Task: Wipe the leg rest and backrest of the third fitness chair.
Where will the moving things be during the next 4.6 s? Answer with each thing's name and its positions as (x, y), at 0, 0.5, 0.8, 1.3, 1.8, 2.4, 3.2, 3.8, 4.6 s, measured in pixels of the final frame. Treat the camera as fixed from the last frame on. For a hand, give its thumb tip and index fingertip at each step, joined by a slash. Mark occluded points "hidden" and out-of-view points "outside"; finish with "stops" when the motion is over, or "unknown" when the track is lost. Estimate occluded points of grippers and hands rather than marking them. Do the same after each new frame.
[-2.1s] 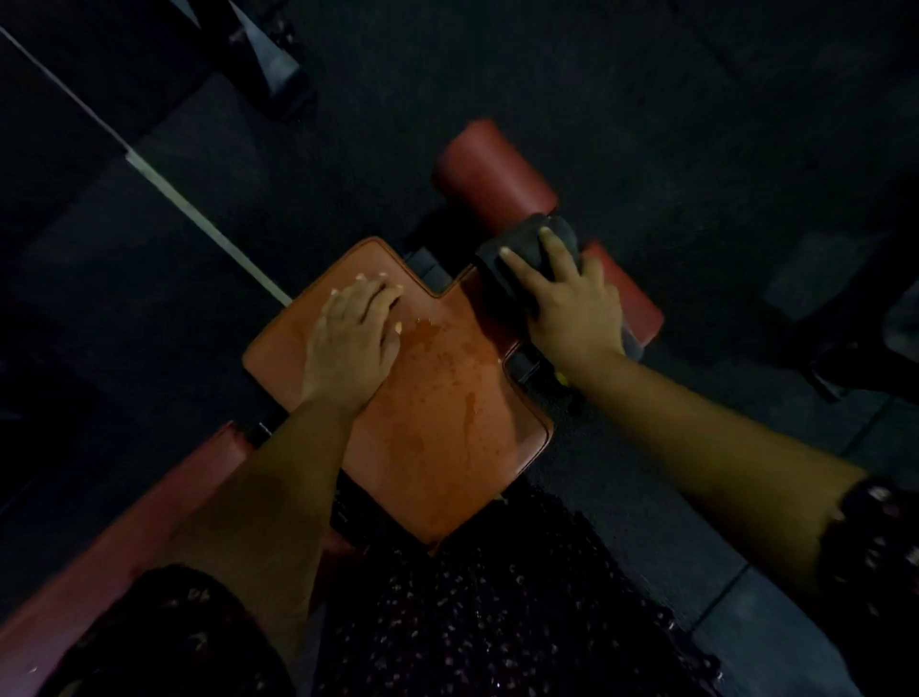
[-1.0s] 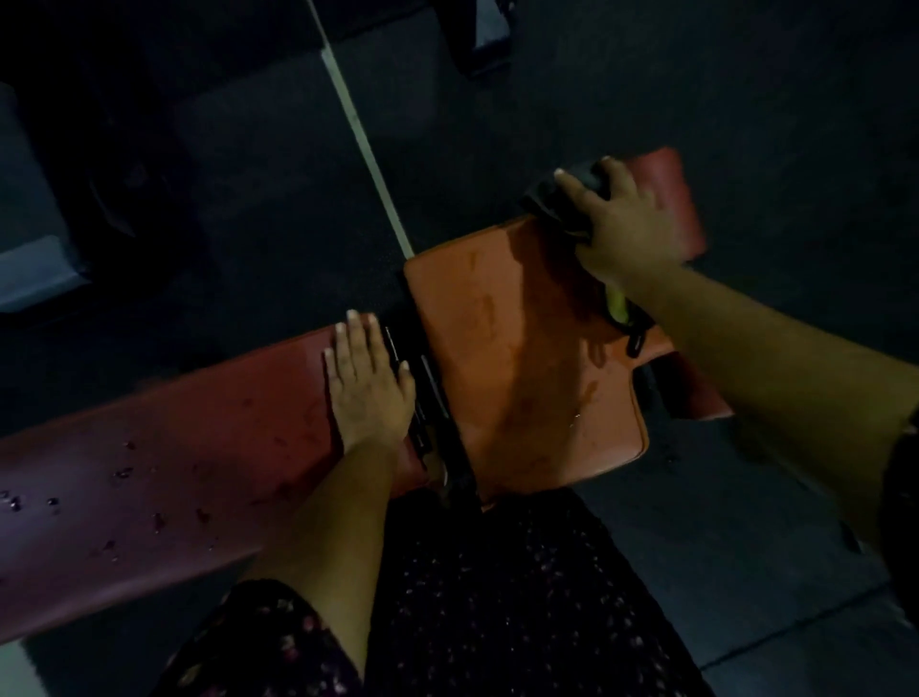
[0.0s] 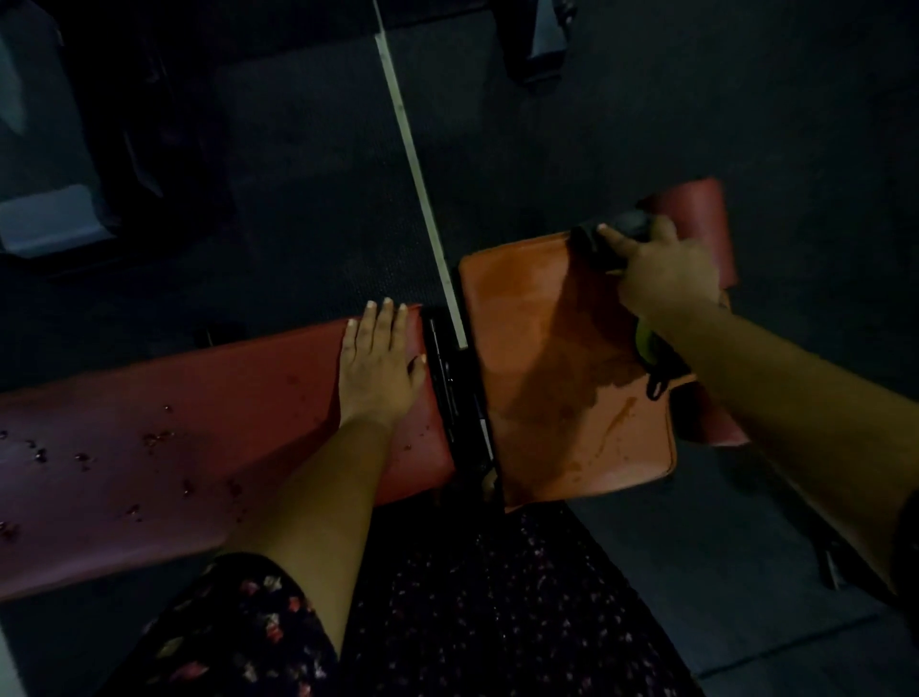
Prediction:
dark grey and yellow cleaning cloth: (635, 280) (508, 352) (592, 329) (551, 344) (604, 356) (528, 385) (578, 399) (622, 425) (560, 482)
left hand: (417, 348)/(392, 299) (420, 371)/(399, 316) (432, 383)/(405, 329) (437, 383)/(409, 329) (442, 397)/(418, 337) (442, 396)/(417, 341) (451, 419)/(443, 361) (444, 425)/(433, 372) (458, 465)/(444, 422)
right hand: (628, 271)/(606, 222) (460, 352)/(439, 314) (581, 325)/(551, 283) (522, 341)/(529, 282) (592, 356)/(568, 312) (488, 393)/(479, 343) (547, 399)/(579, 342) (607, 430)/(584, 377) (504, 504)/(487, 450)

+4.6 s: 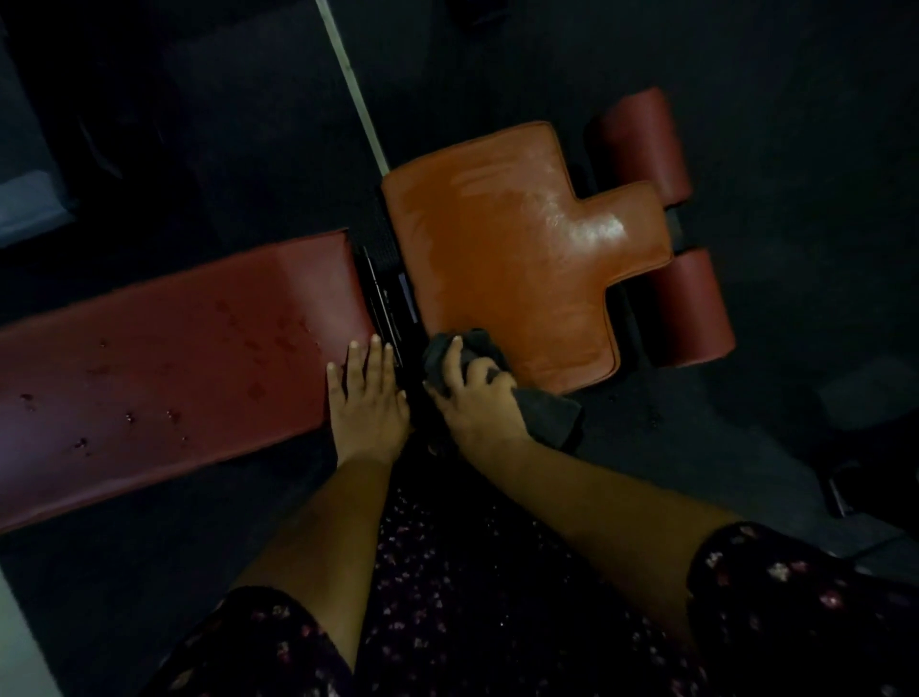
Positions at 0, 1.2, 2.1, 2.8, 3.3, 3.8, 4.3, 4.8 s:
dark grey and yellow cleaning cloth: (500, 388) (523, 431) (627, 375) (669, 403) (633, 463) (542, 437) (456, 488) (429, 508)
left hand: (400, 384)/(379, 339) (366, 406)/(377, 354) (434, 392)/(438, 334) (531, 344)/(547, 283) (527, 348)/(538, 296) (506, 358)/(523, 312) (491, 375)/(512, 327) (471, 383)/(501, 342)
right hand: (445, 415)/(423, 363) (498, 455)/(462, 422) (614, 367)/(610, 306) (651, 365)/(645, 315) (618, 419)/(626, 376) (577, 409)/(602, 395) (475, 445)/(486, 422) (416, 481)/(426, 441)

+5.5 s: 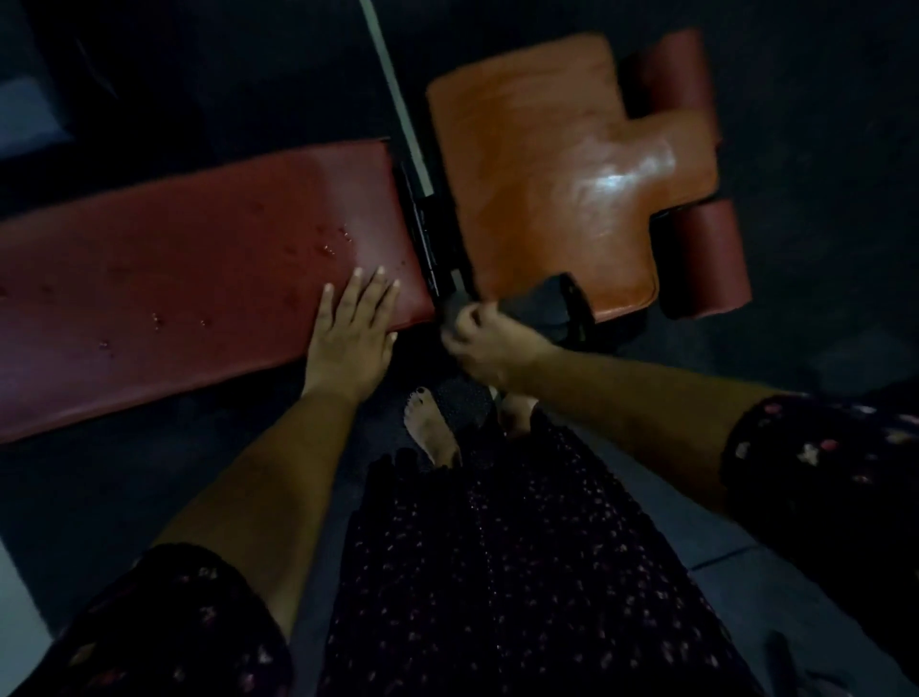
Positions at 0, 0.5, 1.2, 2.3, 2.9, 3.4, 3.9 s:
dark grey and yellow cleaning cloth: (520, 319) (511, 246) (490, 88) (543, 29) (634, 69) (705, 101) (733, 209)
left hand: (388, 329)/(386, 276) (363, 339)/(364, 287) (392, 215)/(368, 151) (468, 142)/(436, 94) unknown
right hand: (478, 342)/(453, 321) (473, 280)/(445, 262) (449, 157)/(420, 143) (493, 60)/(455, 24) unknown

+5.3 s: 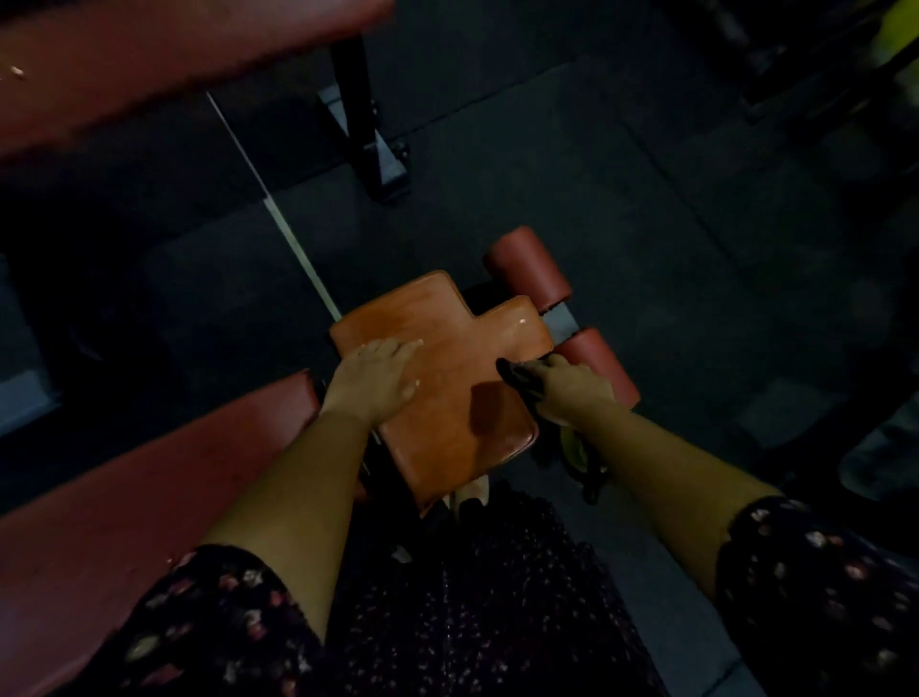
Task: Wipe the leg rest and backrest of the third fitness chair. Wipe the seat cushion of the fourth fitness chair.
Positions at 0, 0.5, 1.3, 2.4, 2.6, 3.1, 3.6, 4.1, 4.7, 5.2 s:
dark grey and yellow cleaning cloth: (563, 417) (434, 360) (117, 327) (42, 473) (9, 579) outside (78, 554) (183, 424) (228, 388) (303, 480)
left hand: (425, 376)/(424, 332) (284, 389)/(271, 315) outside outside outside outside outside (115, 581)/(54, 530) (96, 489)/(74, 423) (147, 512)/(148, 451)
right hand: (527, 397)/(514, 365) (421, 364)/(397, 326) (125, 340)/(37, 277) (42, 522)/outside (18, 631)/outside outside (66, 576)/outside (178, 426)/(109, 411) (211, 403)/(177, 367) (286, 463)/(282, 427)

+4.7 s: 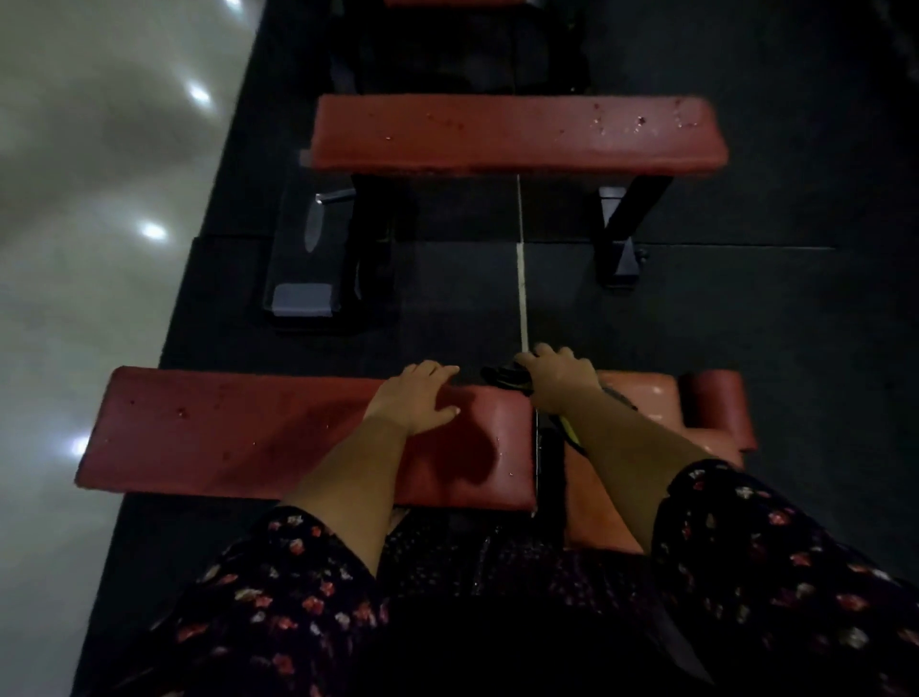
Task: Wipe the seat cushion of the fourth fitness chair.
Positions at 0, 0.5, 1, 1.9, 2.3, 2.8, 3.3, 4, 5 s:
dark grey and yellow cleaning cloth: (543, 391) (525, 472) (519, 423) (513, 503) (504, 406) (507, 525) (501, 424) (491, 521) (462, 513)
left hand: (453, 408)/(453, 362) (431, 432)/(442, 393) (448, 416)/(457, 384) (449, 419)/(451, 385) (446, 421)/(453, 385) (445, 420)/(453, 386) (429, 421)/(438, 391) (428, 422)/(436, 390) (379, 419)/(383, 393)
right hand: (532, 395)/(517, 361) (522, 454)/(523, 427) (519, 417)/(529, 384) (501, 508)/(520, 476) (501, 403)/(501, 372) (485, 549)/(496, 504) (492, 416)/(497, 387) (479, 542)/(463, 496) (453, 544)/(428, 501)

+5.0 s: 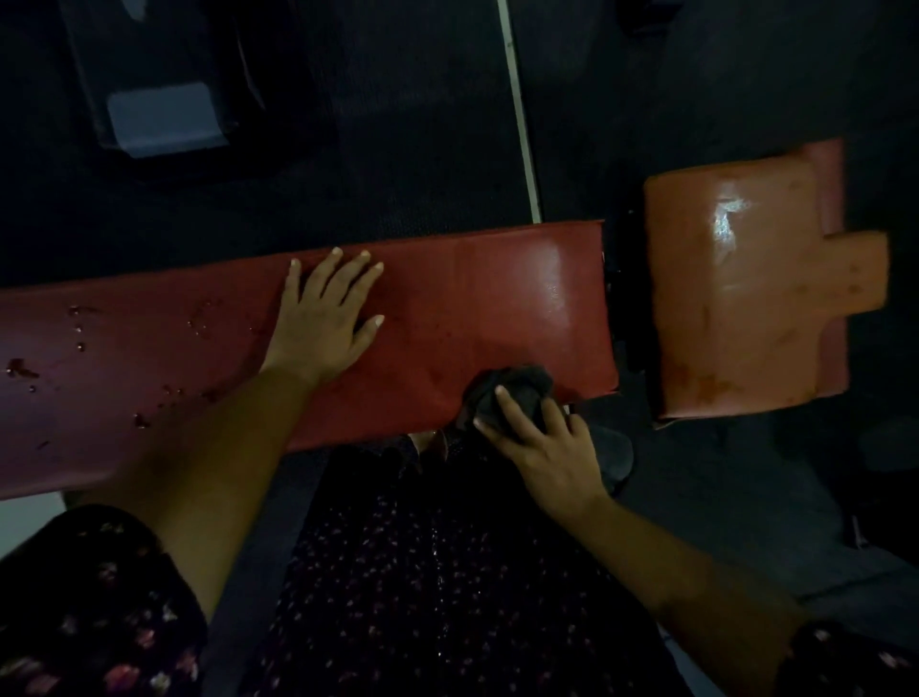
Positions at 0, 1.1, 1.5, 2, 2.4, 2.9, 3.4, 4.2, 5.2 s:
dark grey and yellow cleaning cloth: (534, 420) (496, 413) (473, 245) (465, 413) (436, 262) (423, 433) (394, 239) (321, 249) (282, 265)
left hand: (378, 314)/(370, 267) (370, 341)/(356, 300) (367, 349)/(346, 312) (321, 402)/(289, 374) (335, 420)/(299, 392) (296, 450)/(255, 434) (285, 437)/(235, 423) (224, 440)/(197, 426) (152, 455)/(126, 440)
right hand: (529, 460)/(484, 415) (490, 460)/(448, 438) (449, 263)/(405, 238) (446, 454)/(412, 438) (416, 290)/(370, 273) (419, 483)/(389, 475) (368, 254)/(314, 233) (305, 265)/(250, 259) (263, 275)/(201, 261)

